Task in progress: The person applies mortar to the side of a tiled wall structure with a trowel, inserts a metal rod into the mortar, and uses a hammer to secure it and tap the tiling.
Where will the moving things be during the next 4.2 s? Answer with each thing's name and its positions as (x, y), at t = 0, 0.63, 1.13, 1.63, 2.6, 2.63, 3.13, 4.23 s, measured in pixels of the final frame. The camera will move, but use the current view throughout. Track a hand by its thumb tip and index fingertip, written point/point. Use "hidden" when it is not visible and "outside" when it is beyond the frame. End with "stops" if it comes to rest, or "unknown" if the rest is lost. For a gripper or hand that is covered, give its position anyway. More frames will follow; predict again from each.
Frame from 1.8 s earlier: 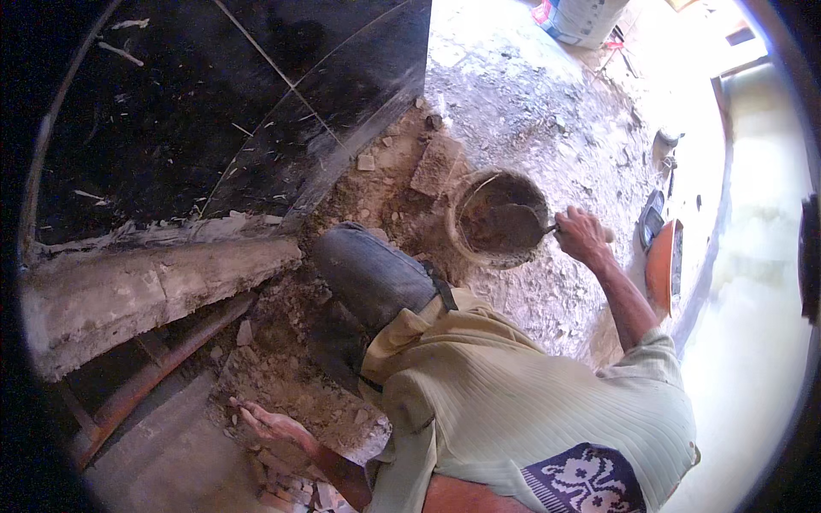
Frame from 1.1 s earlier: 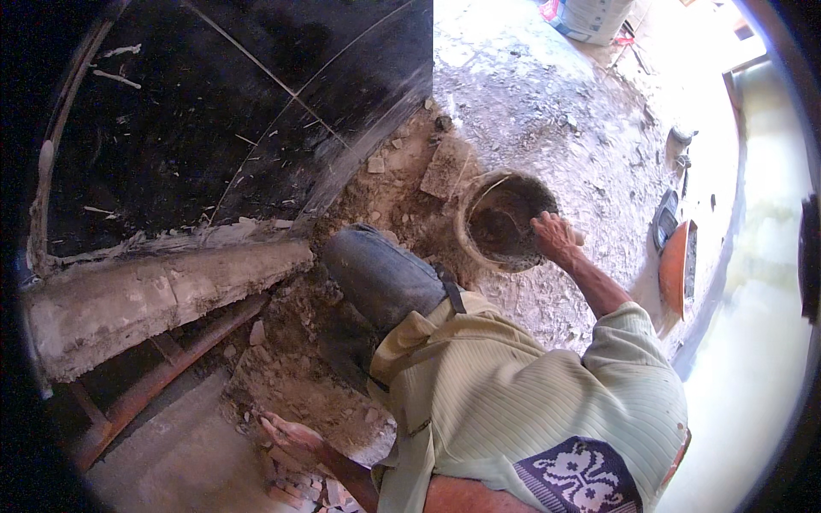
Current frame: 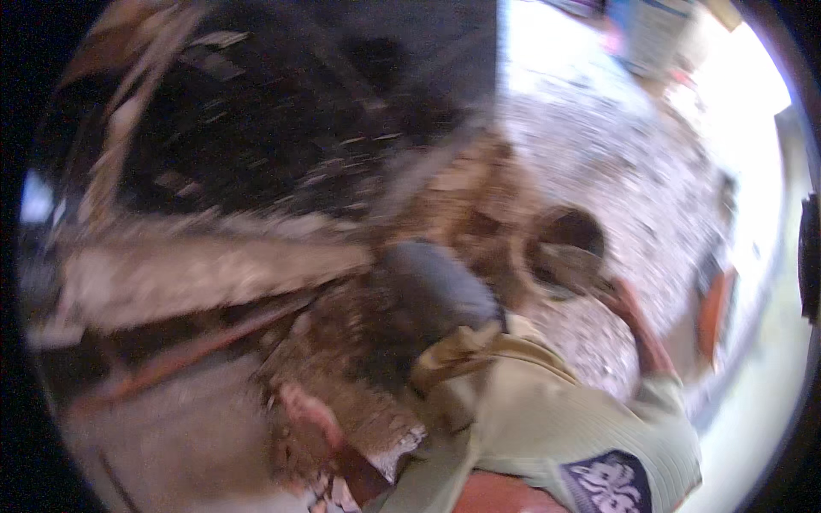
mason's trowel with wooden handle: (584, 276) (541, 184) (177, 97) (122, 95) (165, 120) (152, 122) hidden (177, 266)
left hand: (301, 387)/(293, 381) (261, 327)/(244, 316) (313, 376)/(301, 373) (338, 383)/(330, 382) (341, 403)/(331, 395) (343, 400)/(333, 394) (358, 388)/(349, 386) unknown
right hand: (597, 292)/(602, 287) (575, 225)/(577, 207) (241, 123)/(263, 84) (170, 75)/(171, 44) (219, 87)/(202, 61) (205, 85)/(186, 61) unknown

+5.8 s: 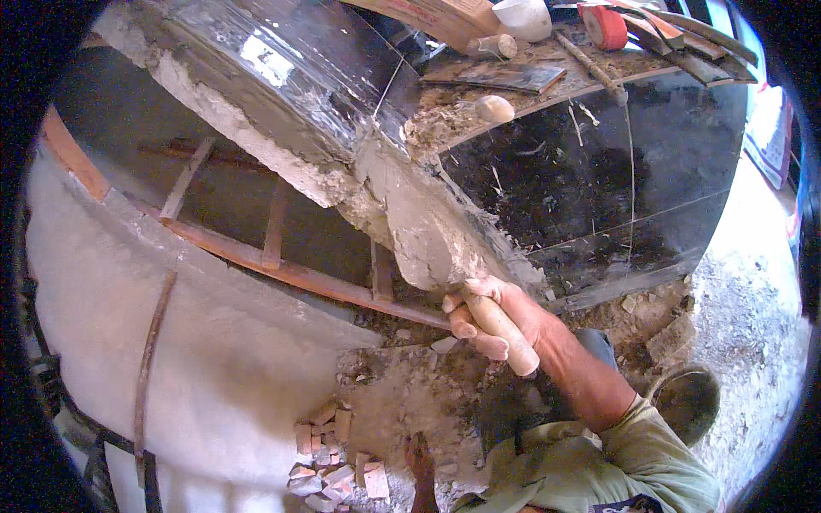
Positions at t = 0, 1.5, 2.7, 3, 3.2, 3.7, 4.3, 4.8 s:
mason's trowel with wooden handle: (439, 263) (430, 234) (359, 155) (234, 73) (197, 55) (493, 185) (685, 364) hidden
left hand: (425, 442)/(419, 434) (424, 452)/(420, 445) (427, 421)/(420, 413) (425, 416)/(418, 407) (425, 415)/(418, 407) (420, 425)/(412, 416) (388, 363)/(381, 343) (371, 312)/(363, 295)
right hand: (472, 277)/(451, 310) (468, 246)/(470, 289) (443, 136)/(426, 179) (325, 24)/(312, 79) outside/(276, 51) (552, 233)/(545, 240) (685, 406)/(688, 387) unknown

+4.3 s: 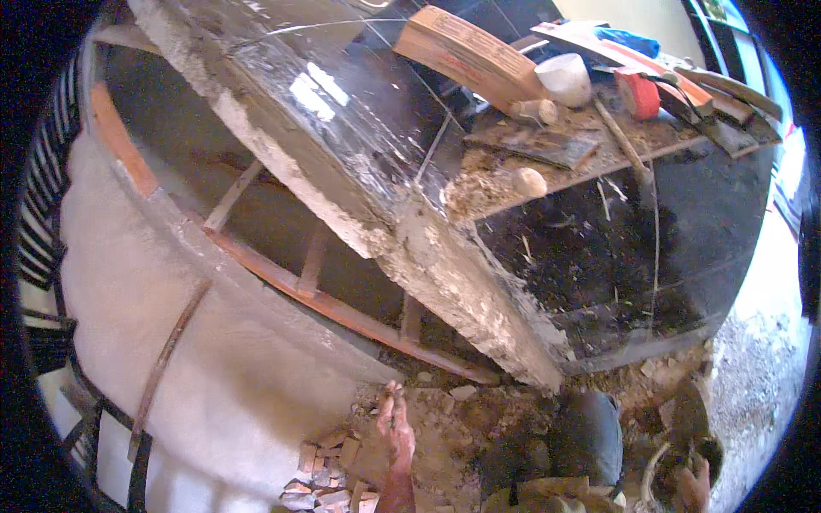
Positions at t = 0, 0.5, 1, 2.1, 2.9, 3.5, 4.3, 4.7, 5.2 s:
mason's trowel with wooden handle: (691, 430) hidden hidden (695, 483) stops
left hand: (402, 404)/(398, 385) (393, 355)/(388, 339) (365, 349)/(362, 333) (329, 443)/(376, 412) (304, 314)/(337, 293) (336, 312)/(362, 286) (212, 139)/(217, 150) (222, 122)/(217, 134) (225, 119)/(221, 130)

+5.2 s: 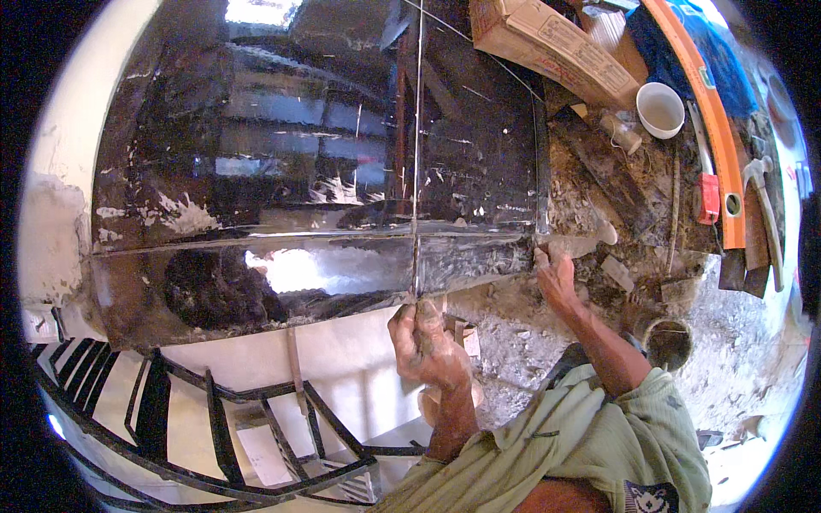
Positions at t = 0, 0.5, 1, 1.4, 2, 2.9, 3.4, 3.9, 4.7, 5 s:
left hand: (427, 306)/(421, 306) (422, 306)/(420, 309) (422, 309)/(423, 311) (424, 306)/(423, 309) (419, 317)/(414, 318) (534, 275)/(523, 259) (525, 297)/(520, 295) (517, 283)/(517, 281) stops
right hand: (538, 250)/(542, 254) (537, 248)/(542, 256) (542, 247)/(545, 256) (539, 245)/(549, 261) (539, 251)/(543, 259) (533, 251)/(532, 256) (533, 250)/(533, 254) (534, 251)/(533, 254) (538, 254)/(539, 253) (547, 270)/(548, 262)

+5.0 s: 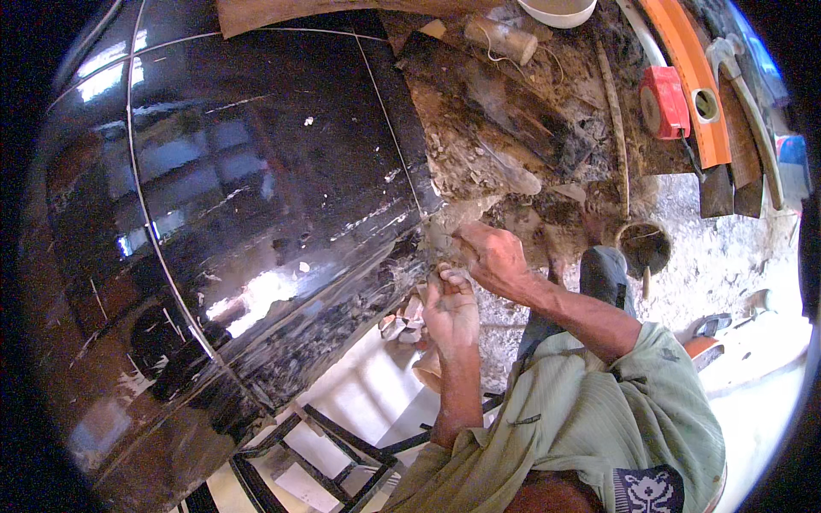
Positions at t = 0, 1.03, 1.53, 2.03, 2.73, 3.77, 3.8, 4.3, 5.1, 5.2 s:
ribbed metal rod: (617, 126) (617, 126) (617, 126) (617, 126) (617, 126) (615, 96) (612, 93) (600, 242) (561, 233) (573, 236)
right hand: (463, 249)/(460, 238) (444, 259)/(443, 245) (459, 248)/(463, 234) (458, 258)/(452, 245) (612, 187)/(615, 175) (606, 92)/(614, 69) (608, 93)/(615, 67) (611, 233)/(615, 207) (576, 238)/(580, 227) (589, 244)/(594, 235)

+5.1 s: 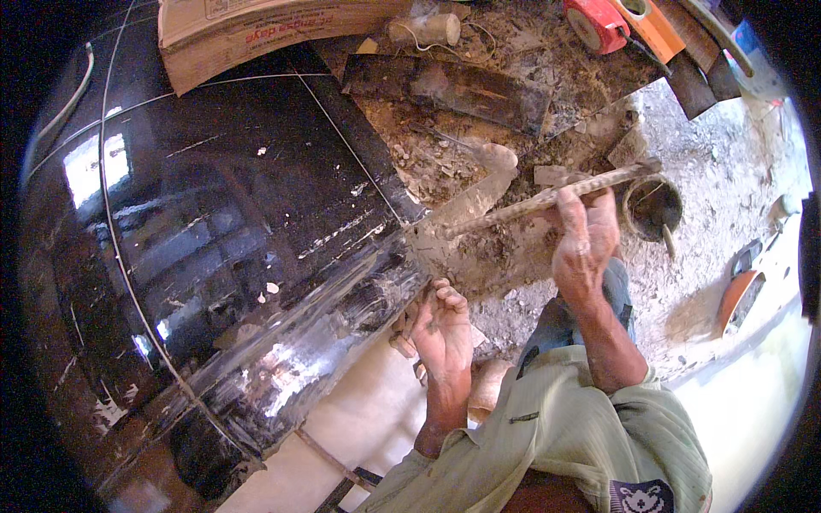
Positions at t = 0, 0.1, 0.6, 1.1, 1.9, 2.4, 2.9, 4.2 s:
ribbed metal rod: (554, 198) (567, 196) (560, 247) (604, 233) (537, 67) (561, 75) stops
claw hammer: (718, 31) (718, 31) (718, 31) (718, 31) (718, 31) (682, 1) hidden (501, 257)
left hand: (430, 304)/(432, 281) (430, 303)/(432, 282) (428, 296)/(431, 280) (423, 299)/(425, 279) (415, 305)/(424, 283) (407, 304)/(428, 284) (395, 308)/(428, 282) (381, 299)/(426, 276)
right hand: (569, 193)/(570, 182) (586, 194)/(588, 183) (571, 246)/(582, 227) (630, 230)/(636, 216) (551, 54)/(551, 40) outside unknown

